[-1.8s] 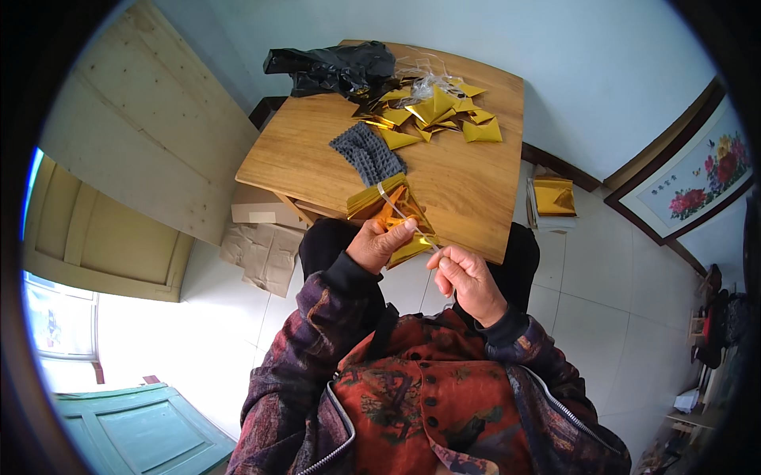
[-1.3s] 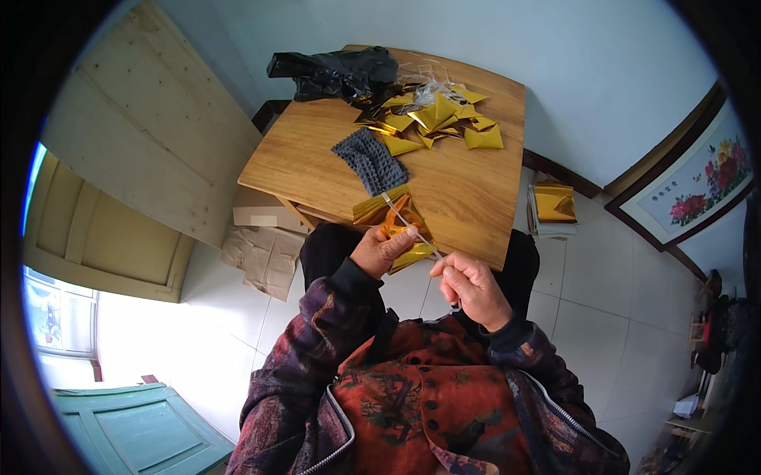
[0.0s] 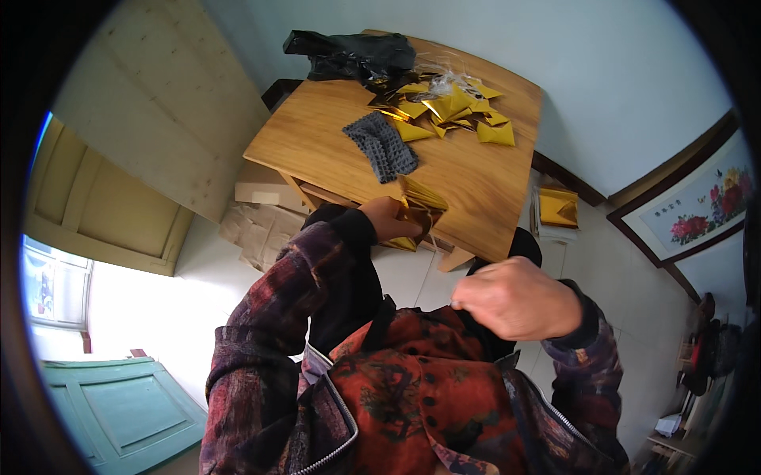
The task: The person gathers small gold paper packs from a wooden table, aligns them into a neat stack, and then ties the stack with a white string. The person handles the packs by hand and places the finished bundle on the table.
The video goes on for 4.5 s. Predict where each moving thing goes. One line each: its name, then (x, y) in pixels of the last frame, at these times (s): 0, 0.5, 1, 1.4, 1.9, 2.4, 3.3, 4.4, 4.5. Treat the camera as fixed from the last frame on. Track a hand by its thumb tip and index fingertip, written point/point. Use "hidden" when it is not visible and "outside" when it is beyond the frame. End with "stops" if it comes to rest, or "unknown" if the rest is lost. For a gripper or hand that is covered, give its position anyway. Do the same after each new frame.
stack of folded gold paper packs: (416, 209) (465, 262) (431, 224) (403, 233) (404, 241) (405, 244) (406, 254) (400, 259) (400, 259)
white string: (436, 252) (436, 222) (430, 241) (435, 248) (433, 253) (429, 250) (427, 253) (414, 265) (414, 264)
left hand: (416, 233)/(405, 230) (447, 278)/(440, 262) (434, 254)/(433, 236) (420, 251)/(426, 235) (420, 256)/(430, 247) (416, 257)/(429, 247) (417, 268)/(429, 257) (409, 271)/(422, 264) (409, 270)/(422, 264)
right hand: (468, 304)/(466, 300) (427, 182)/(428, 190) (450, 224)/(441, 227) (467, 250)/(461, 260) (466, 245)/(459, 254) (437, 252)/(443, 246) (454, 234)/(439, 231) (461, 226)/(451, 219) (461, 226)/(452, 219)

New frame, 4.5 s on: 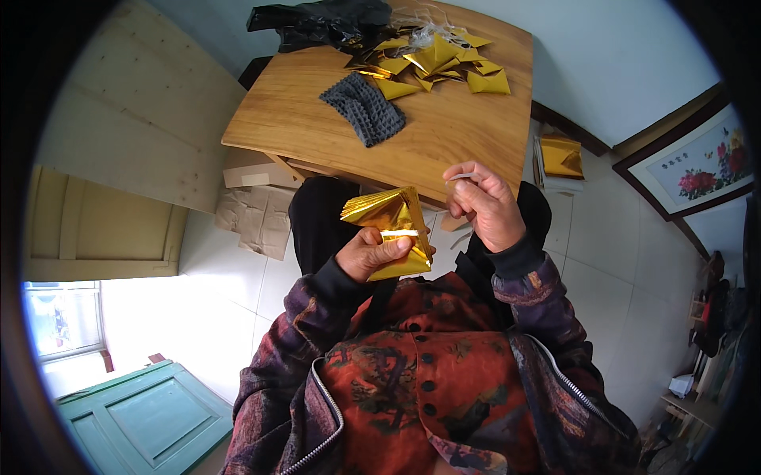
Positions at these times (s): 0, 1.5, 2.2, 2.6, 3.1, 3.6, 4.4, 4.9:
stack of folded gold paper packs: (394, 228) (374, 190) (373, 214) (350, 193) (347, 185) (359, 188) (386, 209) (385, 210)
white string: (410, 233) (433, 239) (337, 157) (380, 170) (375, 174) (386, 177) (390, 177) (392, 193)
left hand: (405, 241)/(420, 230) (405, 201)/(404, 195) (382, 188)/(367, 163) (373, 173)/(358, 151) (372, 180)/(363, 150) (385, 197)/(380, 155) (340, 157)/(352, 152) (356, 245)/(359, 238)
right hand: (458, 186)/(447, 179) (431, 207)/(419, 199) (417, 208)/(415, 208) (389, 207)/(392, 208) (379, 222)/(387, 221) (389, 220)/(397, 220) (410, 222)/(415, 223) (408, 222)/(414, 221)

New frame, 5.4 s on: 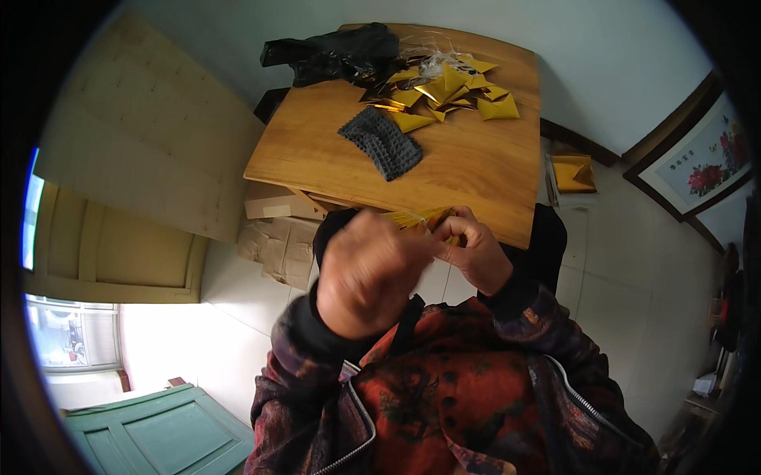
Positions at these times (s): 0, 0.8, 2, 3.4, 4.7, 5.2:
stack of folded gold paper packs: (426, 222) (415, 244) (437, 269) (445, 300) (445, 281) (451, 234)
white string: (426, 223) (408, 243) (436, 264) (444, 289) (444, 282) (458, 247)
left hand: (414, 260)/(430, 253) (371, 245)/(369, 240) (401, 268)/(406, 259) (403, 294)/(412, 308) (411, 299)/(415, 271) (423, 243)/(419, 231)
right hand: (429, 250)/(433, 248) (444, 251)/(449, 256) (463, 269)/(466, 272) (480, 292)/(479, 300) (474, 288)/(468, 290) (480, 251)/(473, 251)

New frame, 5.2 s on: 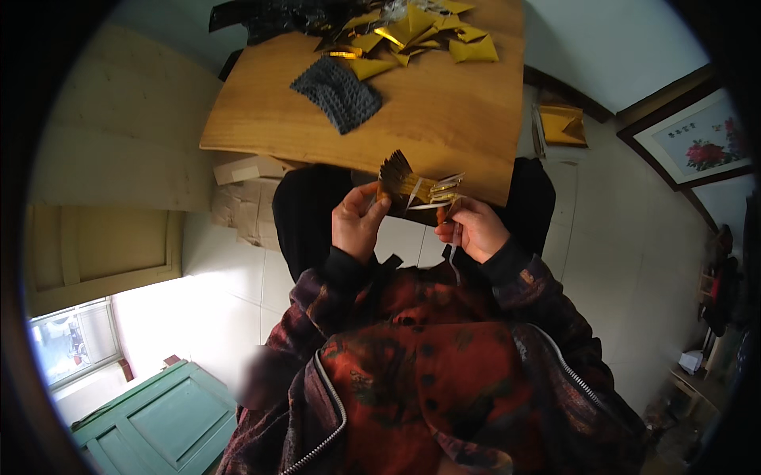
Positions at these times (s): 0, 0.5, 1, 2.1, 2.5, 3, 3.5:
stack of folded gold paper packs: (417, 190) (430, 121) (433, 123) (427, 143) stops
white string: (426, 204) (424, 123) (426, 125) (420, 142) stops
left hand: (385, 201)/(381, 187) (402, 120)/(393, 123) (405, 120)/(392, 123) (400, 140)/(385, 140) (401, 133)/(389, 144) (404, 134)/(390, 138) (407, 134)/(389, 139)
right hand: (451, 208)/(443, 208) (460, 136)/(455, 143) (460, 128)/(460, 138) (451, 135)/(457, 155) (450, 142)/(458, 158) (453, 141)/(464, 156) (453, 140)/(464, 155)

